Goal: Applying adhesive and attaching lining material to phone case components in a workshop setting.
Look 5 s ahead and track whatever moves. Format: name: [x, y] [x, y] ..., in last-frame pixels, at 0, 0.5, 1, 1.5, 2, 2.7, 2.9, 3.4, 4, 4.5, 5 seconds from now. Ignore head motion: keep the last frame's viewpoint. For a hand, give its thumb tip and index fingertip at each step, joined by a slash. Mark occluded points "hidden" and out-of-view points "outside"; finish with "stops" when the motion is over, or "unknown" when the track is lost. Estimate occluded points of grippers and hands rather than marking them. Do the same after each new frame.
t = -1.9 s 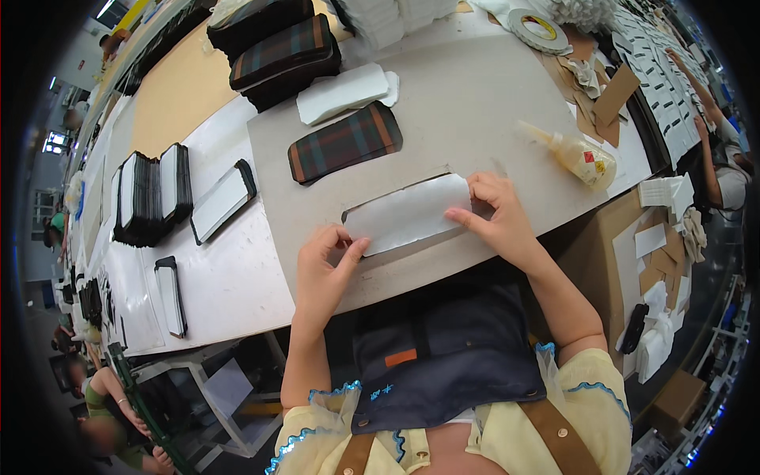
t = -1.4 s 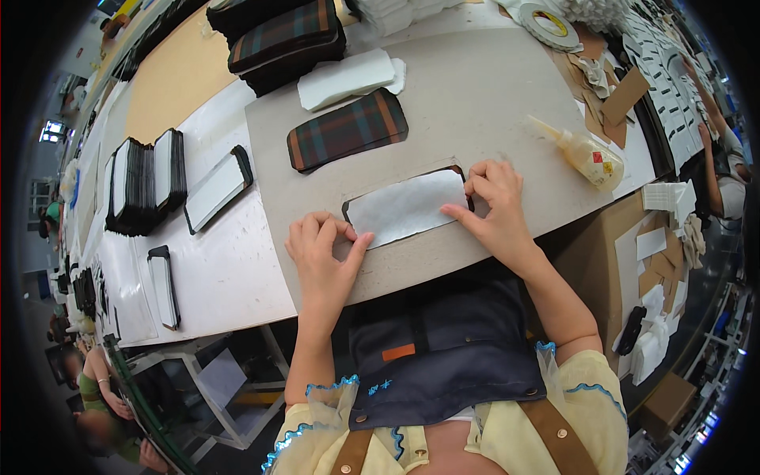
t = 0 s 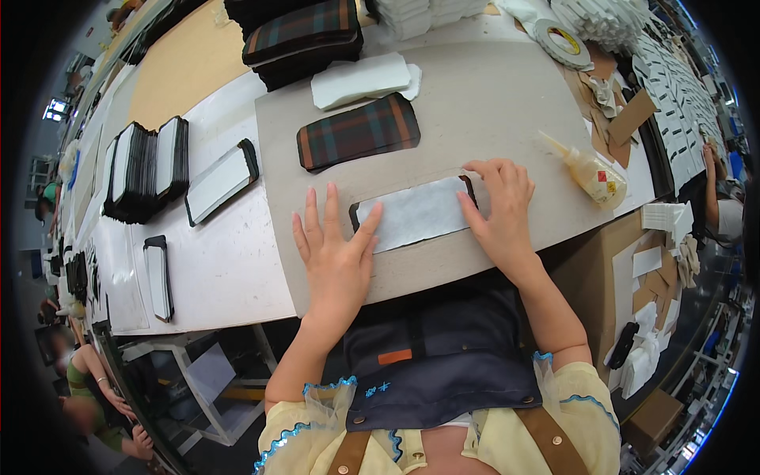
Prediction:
stack of white strips: hidden hidden hidden hidden [689, 224] [696, 217] [671, 174] [472, 137] [397, 118] [388, 114] [416, 125]
white rectangular strip: hidden hidden hidden hidden hidden hidden hidden hidden [498, 45] [463, 34] outside
left hand: [367, 239]/[379, 208] [438, 267]/[412, 198] [433, 300]/[408, 231] [399, 284]/[356, 225] [371, 262]/[335, 212] [405, 255]/[403, 217] [525, 244]/[543, 228] [469, 134]/[478, 127] [394, 105]/[402, 106] [388, 102]/[390, 100] [429, 125]/[418, 105]
right hand: [467, 193]/[471, 181] [425, 238]/[423, 197] [424, 292]/[429, 224] [442, 248]/[468, 177] [675, 252]/[685, 242] [698, 225]/[698, 220] [672, 230]/[689, 213] [494, 212]/[505, 167] [470, 107]/[475, 110] [446, 94]/[462, 84] [423, 95]/[427, 103]

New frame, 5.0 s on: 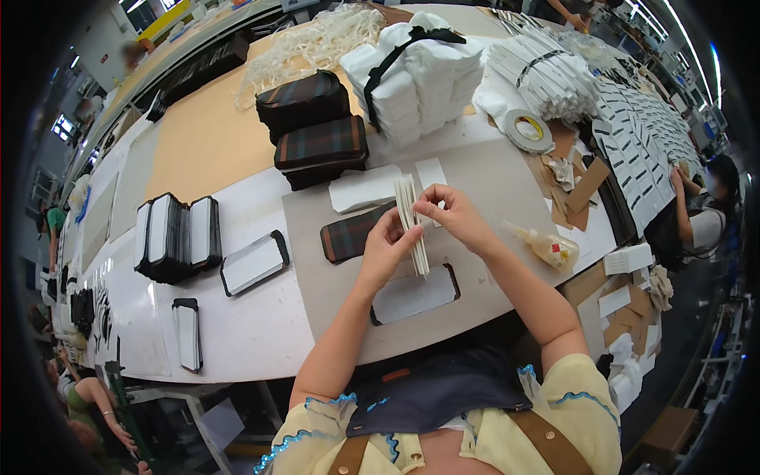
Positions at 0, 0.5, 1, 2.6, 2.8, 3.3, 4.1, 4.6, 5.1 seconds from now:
stack of white strips: [411, 226] [399, 218] [402, 220] [411, 227] [407, 227] [410, 224] [424, 232] [425, 239] [404, 224]
white rectangular strip: hidden hidden hidden hidden [432, 221] [504, 175] stops
yellowish glue squeeze bottle: [551, 249] [551, 249] [551, 249] [551, 249] [551, 249] [551, 249] [574, 237] [587, 246] [587, 246]
left hand: [420, 227]/[412, 208] [401, 213]/[405, 206] [407, 217]/[406, 207] [420, 228]/[416, 210] [414, 225]/[412, 211] [416, 224]/[416, 213] [430, 232]/[427, 216] [429, 237]/[432, 222] [404, 218]/[411, 210]
right hand: [416, 206]/[419, 209] [469, 164]/[474, 168] [451, 175]/[464, 168] [412, 219]/[418, 204] [431, 207]/[436, 211] [507, 166]/[515, 169] [573, 249]/[584, 228] [438, 239]/[443, 215] [484, 242]/[490, 229]

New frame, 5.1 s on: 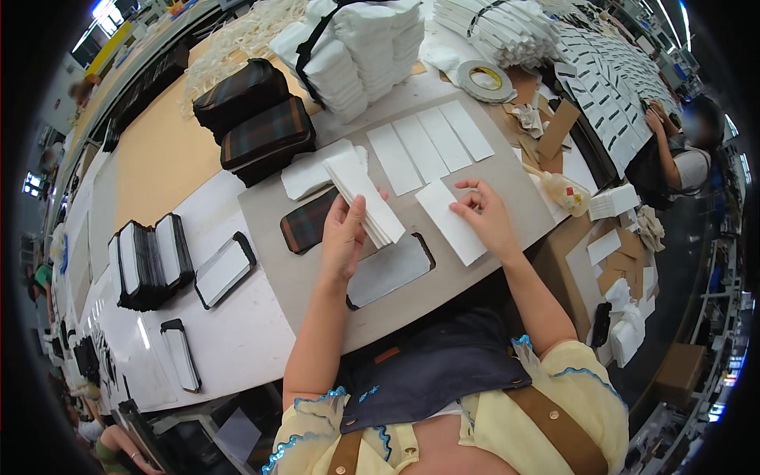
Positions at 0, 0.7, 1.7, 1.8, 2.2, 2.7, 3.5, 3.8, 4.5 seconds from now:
stack of white strips: [363, 199] [395, 216] [400, 217] [397, 215] [391, 213] [392, 215] [394, 216] stops
left hand: [360, 193]/[368, 183] [397, 216]/[396, 195] [394, 213]/[405, 201] [392, 212]/[403, 202] [386, 208]/[396, 198] [388, 209]/[398, 200] [389, 212]/[399, 202] [397, 221]/[406, 210] [391, 210]/[409, 205]
right hand: [453, 203]/[457, 189] [412, 216]/[411, 194] [470, 185]/[472, 191] [481, 190]/[484, 196] [471, 201]/[484, 196] [464, 225]/[485, 210] [493, 197]/[504, 198] [429, 235]/[435, 205] [521, 178]/[522, 169]

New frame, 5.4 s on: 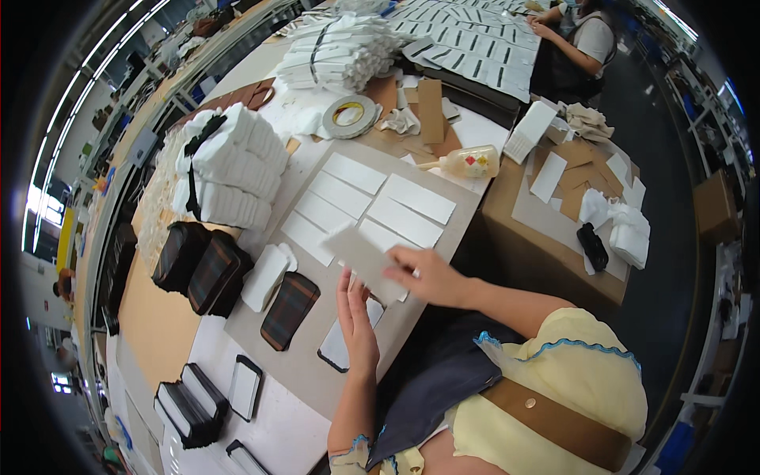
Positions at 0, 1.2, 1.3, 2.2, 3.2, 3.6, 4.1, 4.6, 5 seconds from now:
stack of white strips: [366, 264] [532, 123] stops
yellowish glue squeeze bottle: [469, 163] [474, 161] [493, 145] [377, 173] [347, 196] [357, 202] [395, 226] [374, 168] [363, 177]
left hand: [352, 289]/[349, 264] [421, 308]/[406, 291] [421, 307]/[409, 291] [419, 308]/[414, 294] [419, 301]/[411, 289] [419, 301]/[412, 289] [399, 316]/[386, 303] [420, 292]/[404, 284] [424, 291]/[406, 284]
right hand: [386, 274]/[391, 265] [491, 148]/[488, 154] [513, 139]/[503, 140] [368, 171]/[358, 144] [328, 185]/[336, 173] [334, 192]/[343, 184] [373, 220]/[375, 209] [359, 149]/[359, 150] [344, 164]/[350, 157]

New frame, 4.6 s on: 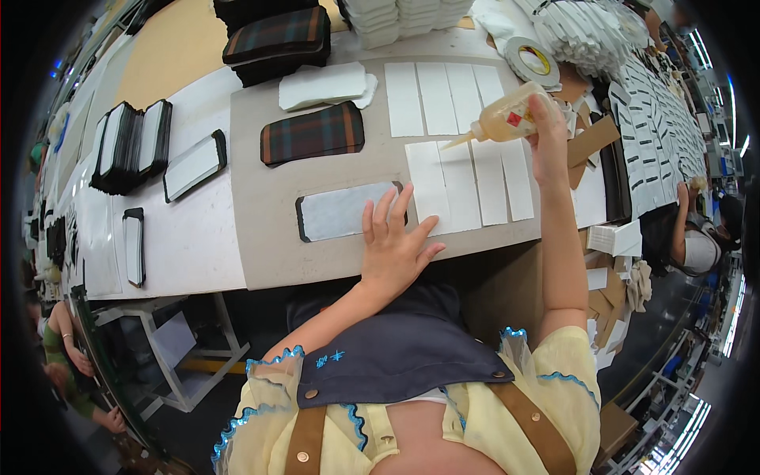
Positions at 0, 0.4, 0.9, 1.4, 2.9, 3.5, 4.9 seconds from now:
yellowish glue squeeze bottle: [512, 115] [496, 110] [503, 165] [512, 115] [529, 114] [524, 142] [536, 132]
right hand: [534, 95]/[524, 92] [508, 86]/[508, 86] [514, 139]/[511, 137] [534, 94]/[525, 96] [549, 94]/[541, 95] [533, 118]/[532, 121] [548, 113]/[546, 113]

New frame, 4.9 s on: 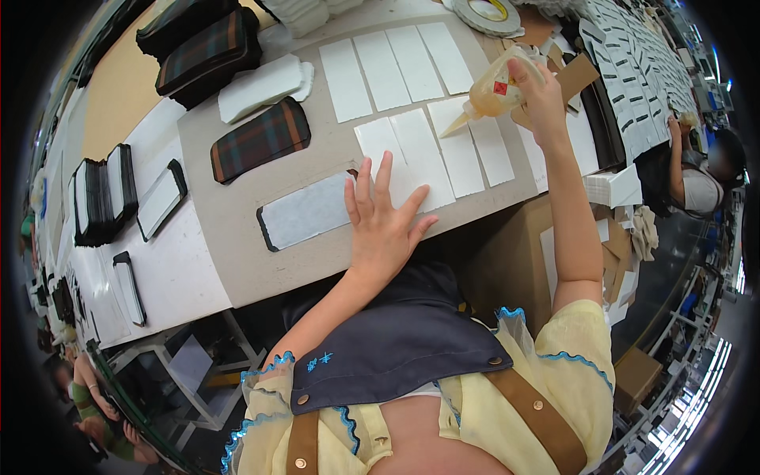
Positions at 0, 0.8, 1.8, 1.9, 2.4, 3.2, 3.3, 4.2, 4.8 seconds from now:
yellowish glue squeeze bottle: [501, 84] [513, 113] [551, 96] [535, 81] [519, 75] [551, 106] [545, 88] [532, 106] [556, 80]
right hand: [510, 61]/[510, 61] [538, 90]/[523, 88] [586, 82]/[563, 76] [564, 66]/[548, 64] [533, 54]/[530, 57] [572, 90]/[553, 88] [575, 73]/[557, 69] [541, 81]/[538, 84] [580, 65]/[563, 64]

